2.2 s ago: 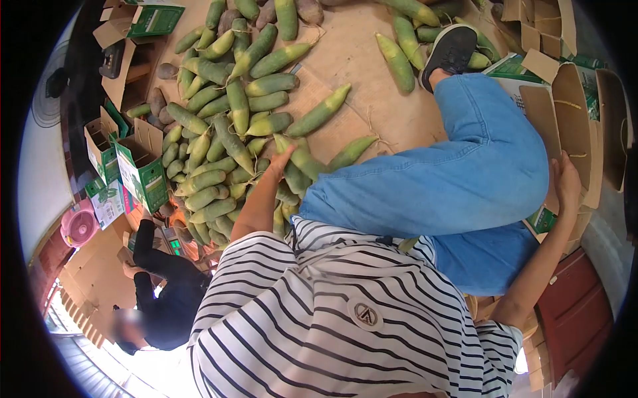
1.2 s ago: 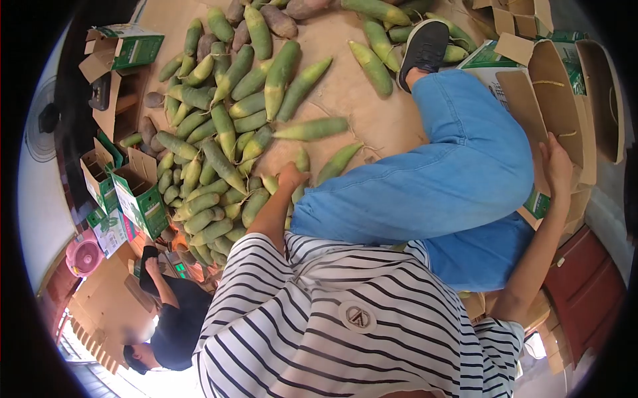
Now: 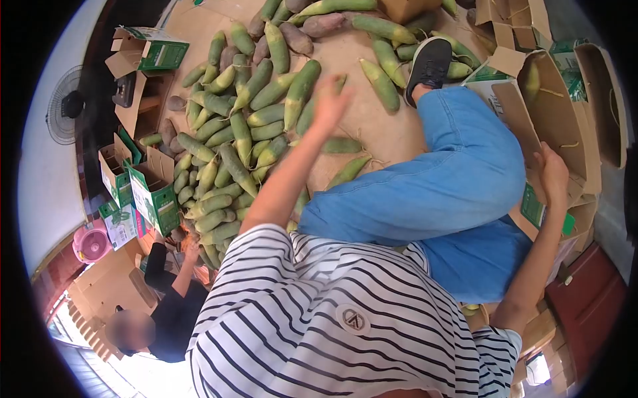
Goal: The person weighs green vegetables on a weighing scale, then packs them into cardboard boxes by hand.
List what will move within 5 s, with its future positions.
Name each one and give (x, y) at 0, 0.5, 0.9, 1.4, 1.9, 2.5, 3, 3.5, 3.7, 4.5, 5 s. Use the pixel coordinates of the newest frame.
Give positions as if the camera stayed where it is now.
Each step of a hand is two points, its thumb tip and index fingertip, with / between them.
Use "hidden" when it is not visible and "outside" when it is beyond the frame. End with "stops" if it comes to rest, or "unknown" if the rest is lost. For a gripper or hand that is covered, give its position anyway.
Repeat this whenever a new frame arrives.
green radish: (238, 169) (246, 171) (324, 85) (594, 118) hidden hidden hidden hidden hidden hidden hidden
green radish: hidden hidden hidden (275, 142) (280, 143) (306, 144) (590, 140) hidden hidden hidden (528, 133)
green radish: hidden hidden hidden (299, 173) (299, 173) (299, 173) (299, 173) (299, 173) (300, 167) (303, 159) (540, 88)
left hand: (349, 89)/(339, 77) (248, 163)/(243, 170) (339, 97)/(325, 93) (576, 156)/(572, 110) (284, 148)/(264, 146) (307, 133)/(304, 138) (567, 123)/(589, 100) (311, 155)/(303, 143) (301, 189)/(288, 178) (310, 177)/(292, 167) (540, 121)/(561, 91)

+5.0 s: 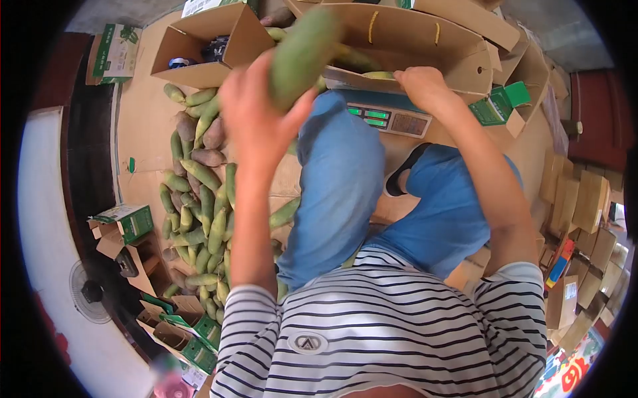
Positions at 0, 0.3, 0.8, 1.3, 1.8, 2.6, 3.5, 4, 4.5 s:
slender green radish: (284, 213) (284, 213) (284, 213) (284, 213) (284, 213) (286, 211) (221, 65) (378, 60) (378, 60)
green radish: (302, 58) (404, 62) (404, 62) (404, 62) (404, 62) hidden hidden hidden hidden
green radish: hidden hidden (282, 243) (281, 238) (238, 142) (393, 53) (393, 53) hidden hidden
short green radish: hidden hidden hidden hidden hidden hidden (195, 186) (190, 148) (190, 148)
left hand: (305, 90)/(278, 56) (301, 87)/(280, 67) (267, 249)/(264, 256) (284, 235)/(271, 234) (236, 154)/(218, 145) (274, 224)/(266, 216) (249, 65)/(226, 53) (288, 189)/(278, 187) (303, 254)/(292, 245)
right hand: (408, 82)/(404, 82) (407, 85)/(404, 86) (403, 83)/(399, 73) (405, 82)/(399, 69) (405, 84)/(405, 78) (404, 84)/(399, 70) (404, 82)/(405, 78) (405, 81)/(402, 73) (399, 83)/(396, 69)

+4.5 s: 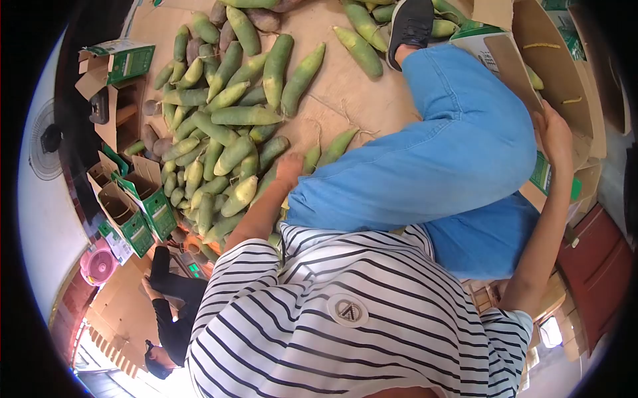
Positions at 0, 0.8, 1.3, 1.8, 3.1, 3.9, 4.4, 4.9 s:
green radish: (311, 159) (345, 42) (540, 86) (540, 86) hidden hidden hidden hidden
green radish: (246, 115) (246, 115) (246, 115) (246, 116) (579, 116) (567, 109) stops
left hand: (307, 174)/(300, 158) (350, 45)/(331, 28) (490, 49)/(467, 17) (264, 118)/(249, 112) (590, 128)/(608, 111) (558, 139)/(567, 122) (547, 132)/(559, 119) (545, 136)/(557, 126)
right hand: (539, 114)/(542, 100) (538, 118)/(542, 108) (544, 116)/(543, 114) (538, 119)/(540, 105) (541, 122)/(537, 119) (568, 134)/(568, 127) (553, 240)/(556, 238) (527, 250)/(521, 246)

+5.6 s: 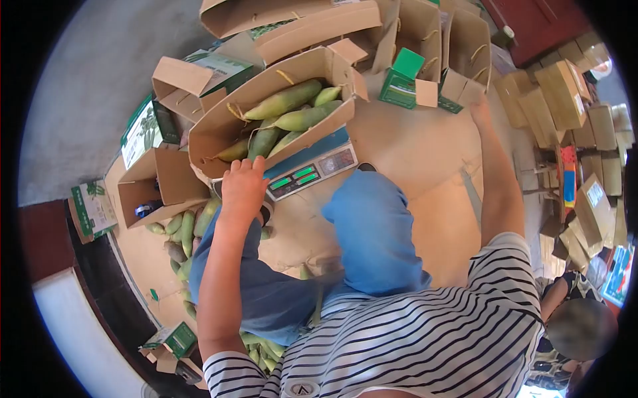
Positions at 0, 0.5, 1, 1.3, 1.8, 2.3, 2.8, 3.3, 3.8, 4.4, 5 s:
cardboard box with yellow rope handles: (274, 114) (274, 114) (273, 116) (300, 129) (475, 226) (498, 233) (482, 245) stops
cardboard box with yellow rope handles: (465, 62) (475, 71) (475, 71) (475, 71) (475, 71) (475, 71) (472, 65) (457, 91) (439, 164) (310, 104) (272, 122)
green radish: (283, 100) (283, 100) (283, 100) (321, 110) hidden hidden hidden hidden hidden hidden hidden
left hand: (264, 183)/(259, 162) (261, 173)/(255, 165) (264, 169)/(258, 166) (299, 175)/(297, 172) (469, 230)/(474, 225) (361, 205)/(362, 191) (346, 214)/(345, 192) (342, 228)/(337, 199) (333, 239)/(325, 218) (320, 239)/(313, 229) (307, 224)/(303, 217)
right hand: (473, 96)/(475, 93) (345, 119)/(339, 97) (282, 80)/(280, 75) (351, 94)/(353, 90) (492, 252)/(493, 254) (508, 246)/(517, 246) (475, 94)/(477, 84) (443, 134)/(448, 134) (448, 201)/(447, 184) (332, 151)/(338, 142) (187, 130)/(181, 107)

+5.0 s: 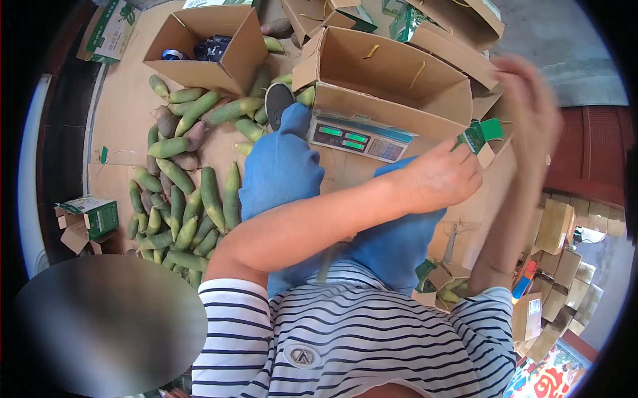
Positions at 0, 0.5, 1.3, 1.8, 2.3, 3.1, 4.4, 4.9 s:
left hand: (457, 185)/(461, 178) (460, 184)/(462, 176) (458, 180)/(458, 169) (458, 169)/(456, 161) unknown

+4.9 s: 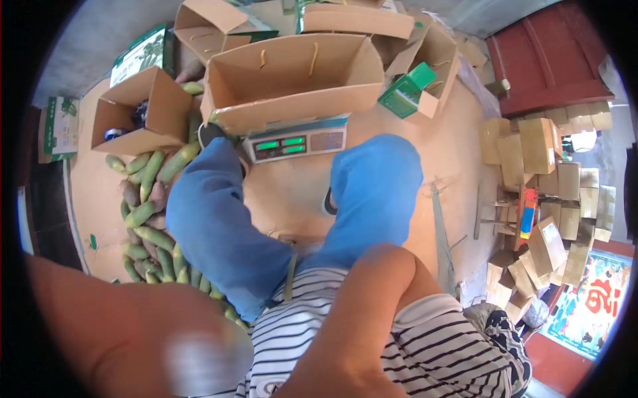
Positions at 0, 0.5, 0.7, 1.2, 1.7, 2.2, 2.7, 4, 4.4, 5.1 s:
thick green radish: (188, 243) (188, 243) (188, 243) (188, 243) (188, 243) (188, 243) (188, 243) (193, 243) (206, 221) (232, 69)
tapered green radish: (203, 239) (203, 239) (203, 239) (203, 239) (201, 230) (203, 215) (228, 48) hidden hidden (247, 92)
right hand: outside outside (286, 313)/(237, 283) (276, 90)/(275, 76) (291, 107)/(278, 92) (300, 105)/(295, 97) (304, 106)/(299, 99) (291, 106)/(284, 97) (294, 106)/(287, 96) (302, 104)/(297, 102)

